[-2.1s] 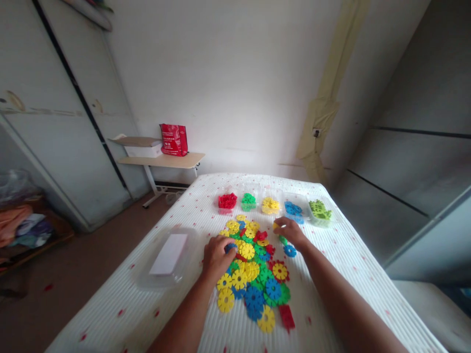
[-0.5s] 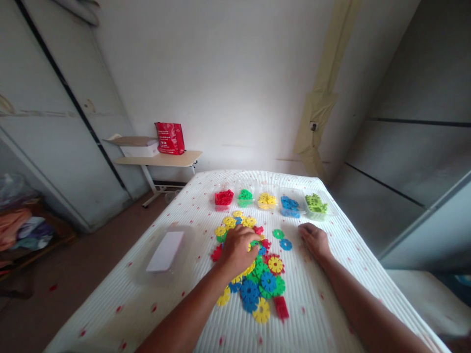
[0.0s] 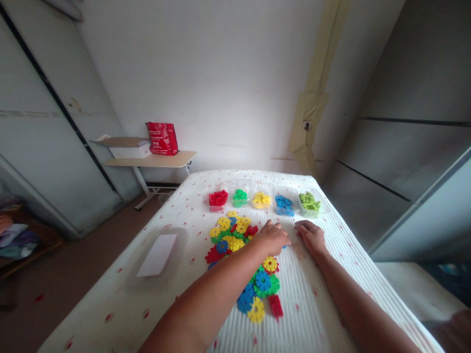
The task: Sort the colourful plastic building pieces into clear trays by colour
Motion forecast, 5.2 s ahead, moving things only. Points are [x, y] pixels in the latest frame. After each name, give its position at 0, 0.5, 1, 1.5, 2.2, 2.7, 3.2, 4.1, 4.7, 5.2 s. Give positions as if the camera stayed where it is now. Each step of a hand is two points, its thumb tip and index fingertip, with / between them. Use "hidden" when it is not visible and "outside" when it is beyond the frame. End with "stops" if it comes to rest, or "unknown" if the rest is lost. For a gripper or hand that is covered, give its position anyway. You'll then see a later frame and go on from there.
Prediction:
small blue snowflake disc: [283, 245] [278, 251] [271, 258] [263, 266] [222, 246] [221, 244] [273, 203] hidden hidden hidden
yellow snowflake disc: [270, 264] [270, 264] [270, 264] [270, 264] [270, 264] [270, 264] [270, 264] [270, 264] [274, 248] [273, 240]
small red building block: [274, 301] [274, 301] [274, 301] [274, 301] [274, 301] [274, 301] [274, 301] [274, 301] [274, 301] [285, 285]
small red building block: [277, 311] [277, 311] [277, 311] [277, 311] [277, 311] [277, 311] [277, 311] [277, 311] [277, 311] [288, 304]
left hand: [281, 244]/[288, 248] [278, 257]/[286, 252] [262, 287]/[272, 286] [259, 274]/[273, 257] [222, 252]/[228, 240] [222, 248]/[227, 237] [271, 212]/[269, 204] [248, 346]/[251, 276] [279, 275]/[272, 241] [295, 319]/[300, 285]

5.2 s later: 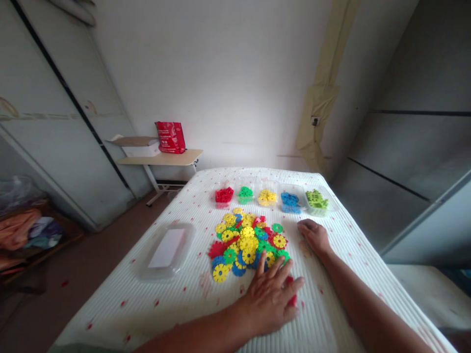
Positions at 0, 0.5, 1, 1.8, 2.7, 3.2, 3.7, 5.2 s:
yellow snowflake disc: [280, 241] [280, 241] [280, 241] [275, 236] [282, 230] [286, 228] [275, 250] [273, 244]
small red building block: [290, 281] [286, 263] [284, 252] stops
small red building block: [293, 300] [290, 276] [288, 258] stops
left hand: [300, 315]/[306, 282] [298, 268]/[301, 243] [217, 234]/[222, 230] [222, 237]/[228, 233] stops
right hand: [301, 225]/[297, 226] [301, 224]/[298, 225] [298, 226]/[295, 227] [274, 237]/[278, 234] [279, 232]/[277, 233] [289, 228]/[287, 227] [277, 248]/[279, 250] [273, 244]/[279, 246]

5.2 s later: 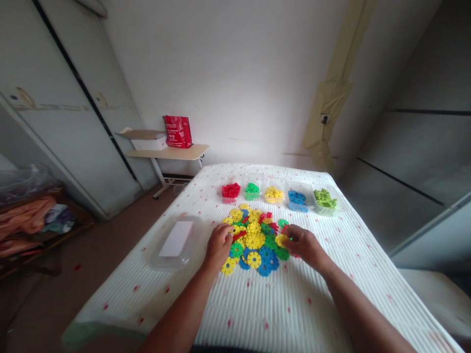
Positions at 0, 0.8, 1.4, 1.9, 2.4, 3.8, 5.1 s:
yellow snowflake disc: [282, 240] [253, 260] [270, 225] [272, 194] hidden hidden hidden
red snowflake disc: [288, 233] [288, 233] [288, 233] [288, 233] [288, 233] [283, 217] hidden
left hand: [229, 234]/[235, 230] [227, 234]/[235, 229] [227, 233]/[234, 228] [226, 233]/[232, 228] [221, 231]/[228, 225] stops
right hand: [282, 240]/[287, 243] [261, 263]/[252, 256] [269, 228]/[268, 226] [276, 188]/[277, 183] [298, 222]/[294, 222] [280, 223]/[282, 211] [301, 241]/[300, 241]

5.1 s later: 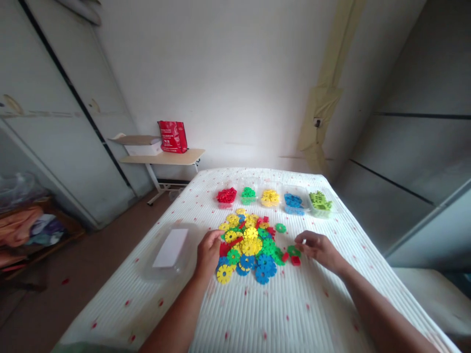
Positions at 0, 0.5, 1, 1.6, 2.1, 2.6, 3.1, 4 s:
small red building block: [286, 257] [285, 258] [252, 222] hidden hidden hidden hidden hidden
small red building block: [295, 261] [294, 260] [259, 222] hidden hidden hidden hidden hidden
right hand: [297, 245]/[297, 245] [291, 261]/[281, 253] [254, 225]/[252, 226] [243, 191]/[242, 193] [285, 226]/[281, 225] [274, 223]/[269, 216] [266, 219]/[265, 219] [264, 206]/[262, 209]

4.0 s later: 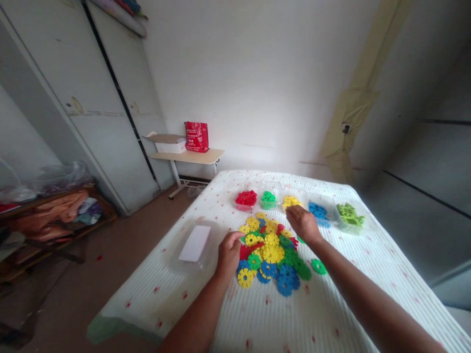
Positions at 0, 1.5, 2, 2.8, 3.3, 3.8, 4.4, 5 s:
yellow snowflake disc: hidden [288, 233] [271, 237] [268, 238] [273, 229] [290, 202] [293, 203] hidden
left hand: [239, 239]/[243, 235] [251, 245]/[257, 235] [248, 242]/[253, 236] [244, 241]/[249, 237] [244, 242]/[249, 237] [243, 242]/[248, 237] [243, 241]/[249, 238] [324, 276]/[322, 271]
right hand: [289, 213]/[285, 215] [287, 232]/[288, 229] [271, 243]/[273, 236] [269, 244]/[269, 235] [279, 236]/[277, 232] [290, 197]/[287, 189] [324, 237]/[317, 237] [338, 237]/[333, 234]

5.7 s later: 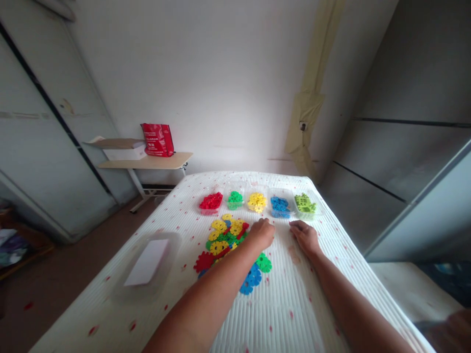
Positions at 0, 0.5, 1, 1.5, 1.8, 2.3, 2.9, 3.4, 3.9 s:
pile of colourful plastic building pieces: [229, 250] [229, 250] [229, 250] [229, 250] [229, 250] [229, 250] [229, 250] [243, 262] [244, 262]
green snowflake disc: [257, 227] [250, 222] [253, 237] [255, 237] [240, 209] [233, 198] hidden hidden hidden
green snowflake disc: hidden [250, 222] [253, 237] [255, 237] [240, 209] [233, 198] hidden hidden hidden
small blue snowflake disc: hidden hidden hidden hidden [254, 241] [254, 241] [254, 241] [266, 247] [287, 240]
left hand: [270, 234]/[272, 235] [251, 227]/[255, 221] [249, 241]/[254, 239] [252, 241]/[253, 238] [239, 213]/[243, 208] [224, 198]/[230, 194] [209, 247]/[212, 234] [241, 255]/[242, 240] [218, 243]/[223, 239]
right hand: [293, 227]/[289, 225] [293, 228]/[288, 226] [292, 228]/[288, 226] [292, 228]/[288, 226] [292, 229]/[288, 227] [292, 229]/[287, 227] [274, 232]/[269, 229] [262, 250]/[259, 246] [281, 244]/[281, 236]

